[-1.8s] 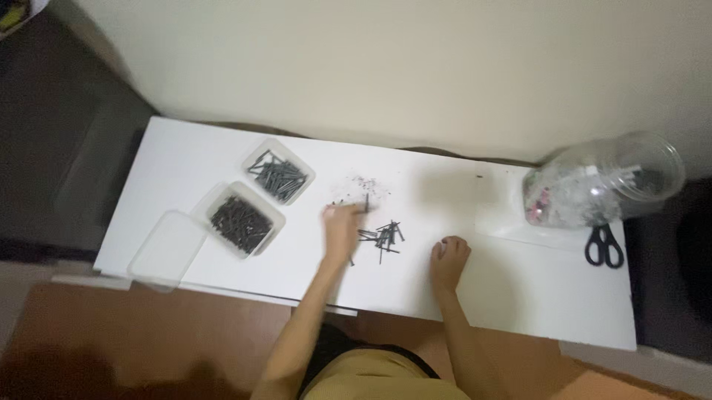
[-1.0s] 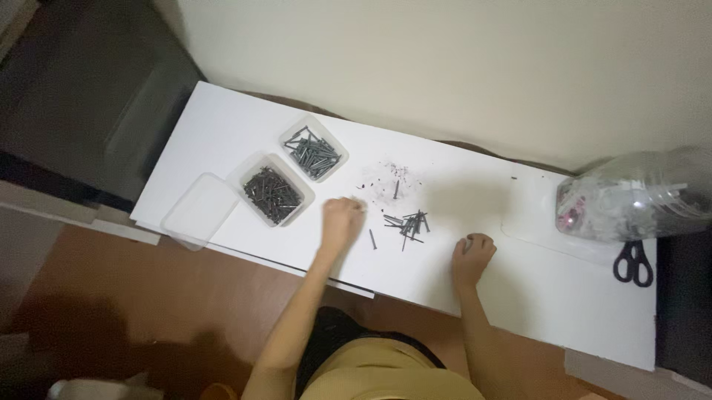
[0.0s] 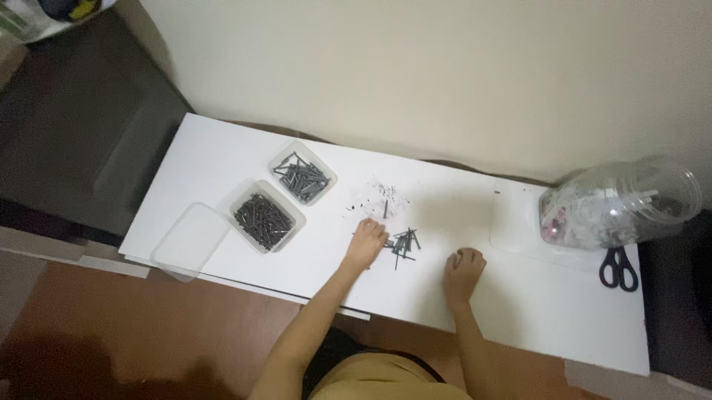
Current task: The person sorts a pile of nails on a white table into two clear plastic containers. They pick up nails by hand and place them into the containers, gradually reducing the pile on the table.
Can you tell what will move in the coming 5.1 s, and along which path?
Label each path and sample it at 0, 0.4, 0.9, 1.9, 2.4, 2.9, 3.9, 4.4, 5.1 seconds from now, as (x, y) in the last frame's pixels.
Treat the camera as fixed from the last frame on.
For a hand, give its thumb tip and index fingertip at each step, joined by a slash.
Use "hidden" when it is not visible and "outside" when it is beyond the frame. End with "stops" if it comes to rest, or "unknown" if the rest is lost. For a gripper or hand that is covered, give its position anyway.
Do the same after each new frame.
thick gray nail: (382, 232) (368, 221) (299, 168) hidden hidden hidden hidden hidden hidden
thin dark nail: hidden hidden hidden (394, 234) (252, 220) hidden hidden hidden hidden
thick gray nail: (365, 260) (365, 260) (365, 260) (365, 260) (365, 260) (365, 260) (327, 201) hidden hidden
left hand: (381, 240)/(385, 236) (371, 228)/(367, 233) (309, 172)/(304, 169) (396, 236)/(391, 234) (261, 218)/(258, 220) (304, 216)/(298, 216) (332, 198)/(330, 206) (332, 206)/(327, 214) (317, 244)/(319, 241)
right hand: (453, 256)/(459, 252) (452, 257)/(459, 252) (453, 257)/(460, 253) (454, 257)/(459, 253) (452, 255)/(459, 251) (454, 255)/(459, 251) (451, 256)/(456, 253) (454, 261)/(460, 256) (410, 244)/(413, 234)

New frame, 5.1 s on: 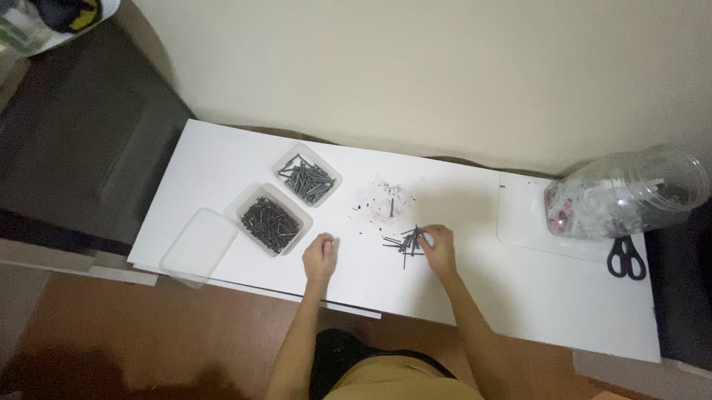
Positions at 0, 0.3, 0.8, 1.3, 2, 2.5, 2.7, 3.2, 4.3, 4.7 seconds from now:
thin dark nail: hidden (409, 232) (356, 200) hidden hidden hidden hidden hidden hidden hidden
thick gray nail: (392, 207) (392, 207) (392, 207) (392, 207) (392, 207) (392, 207) (392, 207) (392, 207) (331, 164) hidden
left hand: (329, 242)/(330, 239) (324, 244)/(329, 240) (324, 249)/(328, 247) (322, 248)/(326, 248) (317, 250)/(330, 255) (319, 251)/(331, 254) (320, 250)/(331, 255) (319, 249)/(330, 254) (322, 249)/(327, 248) (322, 250)/(323, 249)
right hand: (421, 240)/(424, 230) (409, 239)/(409, 234) (358, 199)/(359, 197) (303, 223)/(303, 222) (411, 236)/(410, 231) (407, 233)/(404, 230) (411, 245)/(402, 235) (405, 216)/(404, 211) (328, 160)/(330, 165) (267, 185)/(261, 173)

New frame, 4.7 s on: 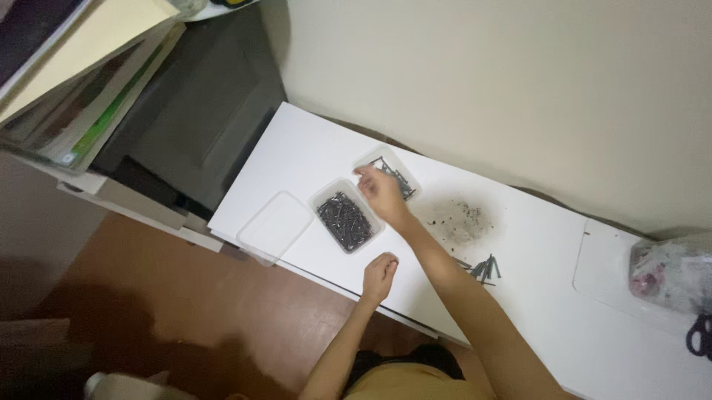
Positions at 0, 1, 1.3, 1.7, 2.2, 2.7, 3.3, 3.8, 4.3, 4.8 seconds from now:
thick gray nail: hidden hidden hidden hidden hidden (471, 268) (403, 199) hidden hidden hidden
thin dark nail: hidden hidden hidden hidden hidden hidden (464, 269) (464, 269) (457, 264) (437, 236)
left hand: (395, 262)/(395, 262) (453, 275)/(452, 271) (461, 280)/(461, 272) (461, 276)/(459, 270) (465, 274)/(465, 268) (471, 276)/(471, 270) (411, 200)/(406, 199) (454, 249)/(453, 249) (453, 264)/(453, 259) (429, 243)/(430, 240)
right hand: (360, 188)/(357, 176) (525, 301)/(527, 300) stops

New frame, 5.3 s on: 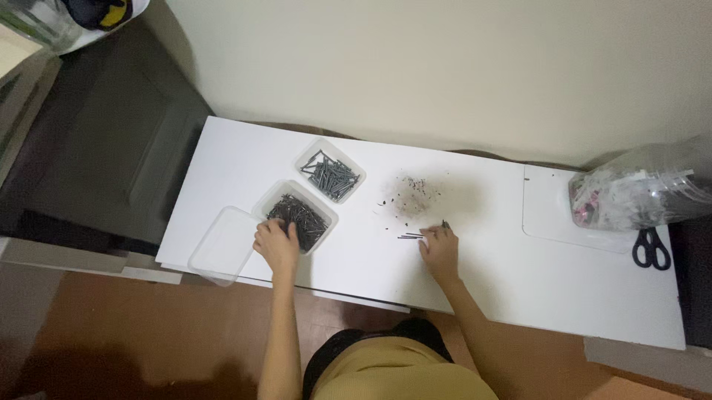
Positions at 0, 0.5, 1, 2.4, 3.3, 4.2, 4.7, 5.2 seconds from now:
thin dark nail: (413, 234) (419, 234) (338, 204) hidden hidden hidden hidden hidden
thick gray nail: hidden hidden (443, 232) (431, 230) (348, 164) hidden hidden hidden
thin dark nail: (407, 238) (407, 238) (407, 238) (407, 238) (407, 238) (385, 234) (321, 205) hidden
left hand: (292, 225)/(280, 224) (353, 244)/(351, 238) (360, 250)/(358, 244) (356, 250)/(354, 250) stops
right hand: (422, 243)/(424, 236) (418, 240)/(419, 237) (344, 207)/(343, 205) (439, 243)/(432, 239) (349, 169)/(348, 161) (388, 236)/(391, 235) (320, 210)/(322, 206) (445, 213)/(447, 207)

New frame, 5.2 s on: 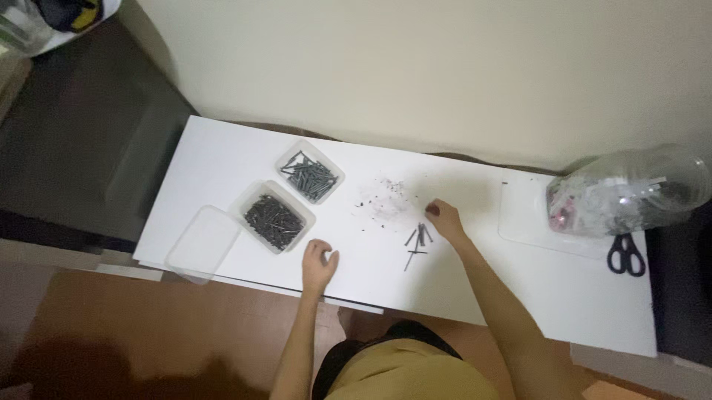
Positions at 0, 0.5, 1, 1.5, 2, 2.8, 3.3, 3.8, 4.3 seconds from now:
thin dark nail: (417, 252) (417, 252) (425, 252) (402, 240) (276, 235) hidden hidden hidden hidden
thick gray nail: (428, 233) (428, 233) (428, 233) (428, 233) (428, 233) (420, 227) (322, 169) hidden hidden
thick gray nail: (408, 262) (408, 262) (408, 262) (408, 262) (408, 262) (408, 262) (408, 262) (408, 262) (400, 250)
left hand: (335, 254)/(329, 252) (395, 239)/(395, 234) (423, 254)/(421, 244) (400, 246)/(394, 246) (282, 232)/(279, 235) (324, 261)/(319, 252) (325, 271)/(320, 261) (384, 258)/(379, 252) (401, 255)/(399, 254)
right hand: (425, 213)/(427, 207) (442, 222)/(442, 219) (444, 221)/(444, 217) (443, 222)/(442, 217) (437, 220)/(437, 215) (411, 227)/(418, 226) (318, 167)/(328, 173) (438, 217)/(438, 215) (440, 226)/(440, 220)

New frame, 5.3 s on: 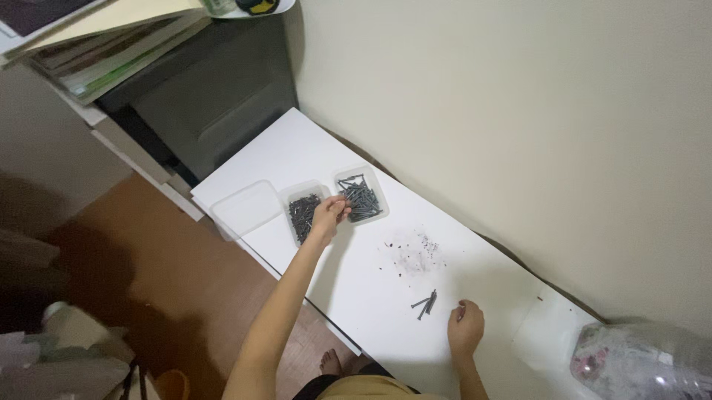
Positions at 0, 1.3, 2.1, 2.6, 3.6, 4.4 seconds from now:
thick gray nail: (432, 303) (432, 304) (411, 229) hidden hidden hidden
thin dark nail: hidden hidden hidden (432, 306) (432, 296) (303, 224)
left hand: (342, 202)/(345, 197) (415, 312)/(415, 305) (366, 285)/(367, 284) (366, 279)/(367, 277) (435, 296)/(434, 295) (311, 217)/(305, 223)
right hand: (458, 308)/(462, 303) (428, 309)/(438, 313) (405, 234)/(414, 243) (434, 247)/(437, 245) (458, 318)/(462, 312) (456, 317)/(459, 311)

